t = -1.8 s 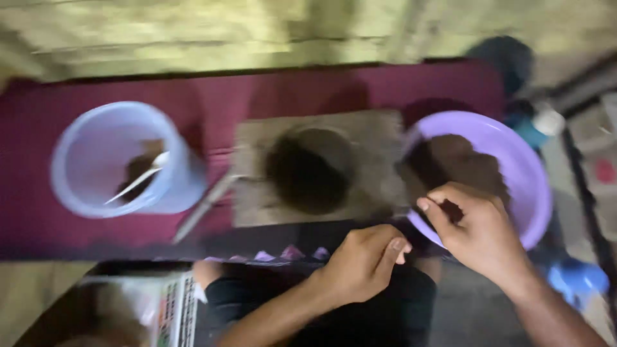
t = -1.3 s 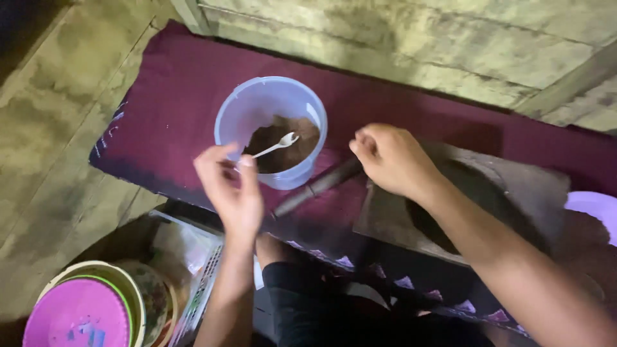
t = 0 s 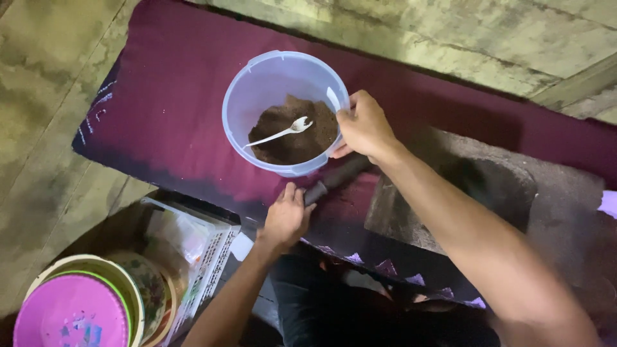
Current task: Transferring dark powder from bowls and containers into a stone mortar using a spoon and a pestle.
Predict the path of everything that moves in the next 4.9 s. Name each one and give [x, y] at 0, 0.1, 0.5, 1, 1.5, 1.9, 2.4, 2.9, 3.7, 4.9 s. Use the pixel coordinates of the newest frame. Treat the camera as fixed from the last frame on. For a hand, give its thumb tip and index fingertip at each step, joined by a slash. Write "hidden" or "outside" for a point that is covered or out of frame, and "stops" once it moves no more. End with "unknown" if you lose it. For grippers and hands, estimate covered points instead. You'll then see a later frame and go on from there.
translucent blue plastic bucket: [286, 114] [286, 112] [297, 100] [323, 134] [323, 153] [324, 155] [331, 157] stops
white plastic spoon: [282, 133] [282, 133] [282, 133] [282, 133] [282, 133] [306, 173] [329, 155] [359, 136] [353, 159] [322, 178]
long dark pestle: [335, 179] [331, 183] [355, 191] [359, 214] [340, 226] stops
left hand: [315, 207]/[303, 193] [318, 212]/[307, 202] [342, 228]/[333, 227] [357, 238]/[341, 237] [297, 222]/[304, 224] [266, 152]/[254, 131] [280, 160]/[250, 129] [282, 161]/[251, 133] [283, 163]/[255, 141] [280, 165]/[252, 146]
right hand: [340, 112]/[345, 107] [343, 112]/[347, 106] [363, 104]/[363, 97] [382, 127]/[382, 123] [382, 137]/[374, 146] [318, 163]/[320, 153] [344, 160]/[337, 169] [377, 141]/[380, 149] [372, 168]/[373, 165] [335, 173]/[329, 175]

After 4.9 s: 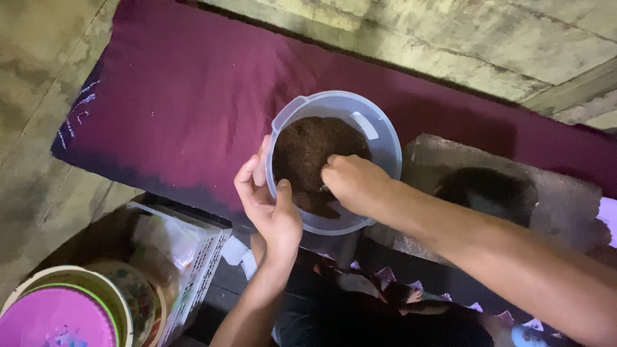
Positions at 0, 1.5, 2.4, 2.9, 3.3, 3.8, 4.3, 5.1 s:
translucent blue plastic bucket: [334, 162] [326, 153] [329, 158] [329, 157] [326, 156] [318, 149] [311, 142] [311, 144]
white plastic spoon: [325, 188] [351, 154] hidden hidden hidden [353, 162] [362, 155] [380, 155]
left hand: [286, 179]/[258, 159] [279, 169]/[251, 146] [282, 180]/[255, 162] [284, 178]/[255, 160] [280, 177]/[251, 158] [272, 168]/[241, 144] [265, 159]/[238, 135] [261, 184]/[247, 159]
right hand: [339, 183]/[334, 185] [375, 161]/[369, 161] [340, 158]/[342, 167] [351, 164]/[354, 174] [348, 183]/[340, 180] [365, 155]/[374, 163] [376, 148]/[381, 154] [380, 147]/[377, 144]

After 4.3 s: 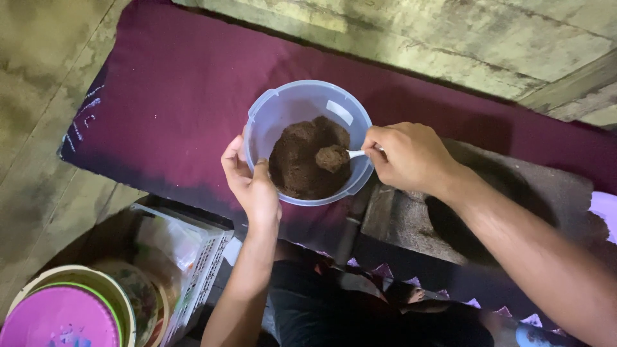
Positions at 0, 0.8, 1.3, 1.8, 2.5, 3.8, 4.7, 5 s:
white plastic spoon: [354, 154] [363, 147] [381, 145] [507, 193] [508, 220] [301, 169] [333, 147] [332, 150]
left hand: [264, 160]/[237, 138] [258, 184]/[245, 160] [287, 157]/[313, 125] [413, 148]/[463, 147] [492, 205]/[497, 198] [257, 140]/[258, 119] stops
right hand: [372, 149]/[378, 154] [376, 148]/[373, 145] [405, 141]/[401, 139] [538, 198]/[527, 201] [531, 231]/[529, 238] [313, 166]/[317, 160] [354, 140]/[359, 146] [354, 142]/[353, 151]

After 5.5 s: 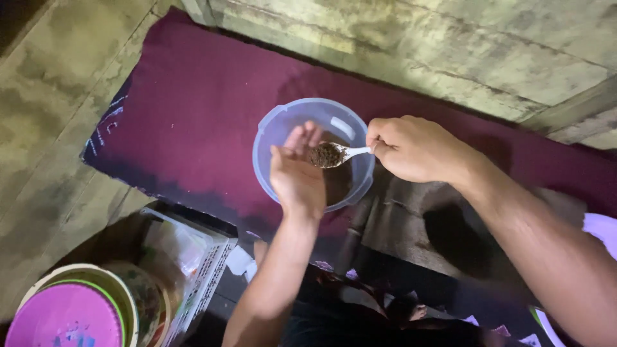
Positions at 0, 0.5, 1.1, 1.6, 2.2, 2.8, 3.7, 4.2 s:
white plastic spoon: [354, 151] [480, 201] [499, 196] [327, 133] [331, 145] [335, 155] [431, 178] [495, 223]
left hand: [271, 148]/[299, 129] [411, 161]/[455, 167] [419, 184]/[420, 168] [270, 144]/[274, 125] [263, 142]/[267, 123] [263, 143]/[268, 124] [355, 158]/[388, 146] [479, 191]/[482, 168]
right hand: [380, 140]/[377, 156] [510, 200]/[510, 212] [538, 212]/[544, 216] [354, 131]/[351, 139] [330, 149]/[339, 152] [350, 147]/[356, 155] [465, 171]/[457, 183] [531, 245]/[520, 234]

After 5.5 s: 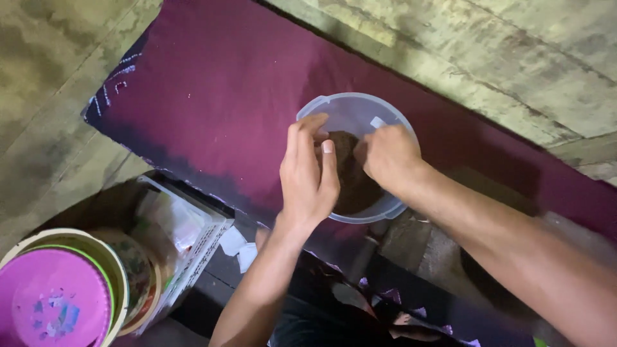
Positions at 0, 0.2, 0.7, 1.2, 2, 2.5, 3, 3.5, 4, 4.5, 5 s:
white plastic spoon: hidden hidden [376, 182] [400, 172] [402, 171] [445, 186] [570, 265] [562, 242] [394, 164] [355, 182] [380, 167]
left hand: [325, 140]/[328, 120] [321, 141]/[325, 118] [321, 142]/[329, 122] [326, 142]/[335, 126] [331, 143]/[340, 126] [360, 153]/[402, 144] [544, 220]/[555, 220] [547, 221]/[546, 206] [325, 146]/[338, 137] [311, 147]/[329, 139] [315, 146]/[334, 139]
right hand: [374, 149]/[377, 162] [383, 145]/[385, 155] [390, 185]/[394, 180] [418, 168]/[426, 175] [427, 167]/[425, 170] [485, 186]/[474, 186] [601, 275]/[605, 284] [602, 268]/[598, 260] [422, 176]/[420, 174] [371, 179]/[376, 181] [401, 157]/[410, 173]

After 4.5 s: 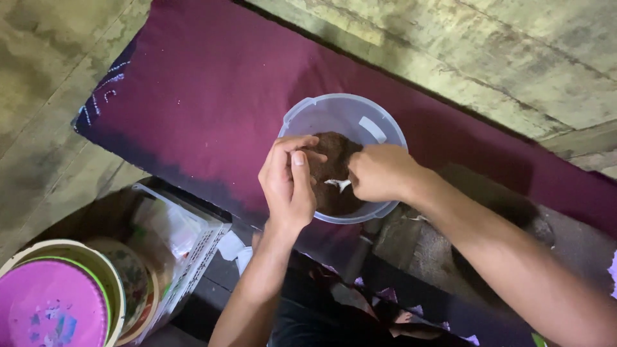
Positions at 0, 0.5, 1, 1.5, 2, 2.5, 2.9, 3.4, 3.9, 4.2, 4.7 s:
white plastic spoon: [343, 183] [365, 168] [387, 170] [512, 218] [523, 250] [483, 190] [354, 159] [328, 181] [356, 166] [365, 168] [415, 187]
left hand: [292, 152]/[312, 143] [296, 150]/[315, 142] [298, 155]/[328, 132] [427, 167]/[478, 166] [559, 244]/[546, 229] [371, 148]/[378, 145] [303, 139]/[316, 132] [302, 137]/[316, 132] [304, 136]/[318, 133] [269, 128]/[286, 114] [332, 150]/[367, 136]
right hand: [359, 180]/[364, 182] [385, 157]/[395, 173] [415, 162]/[408, 178] [554, 222]/[534, 228] [545, 261]/[550, 264] [530, 205]/[517, 205] [378, 162]/[376, 160] [338, 174]/[348, 178] [371, 162]/[386, 174] [387, 161]/[395, 176] [453, 172]/[445, 195]

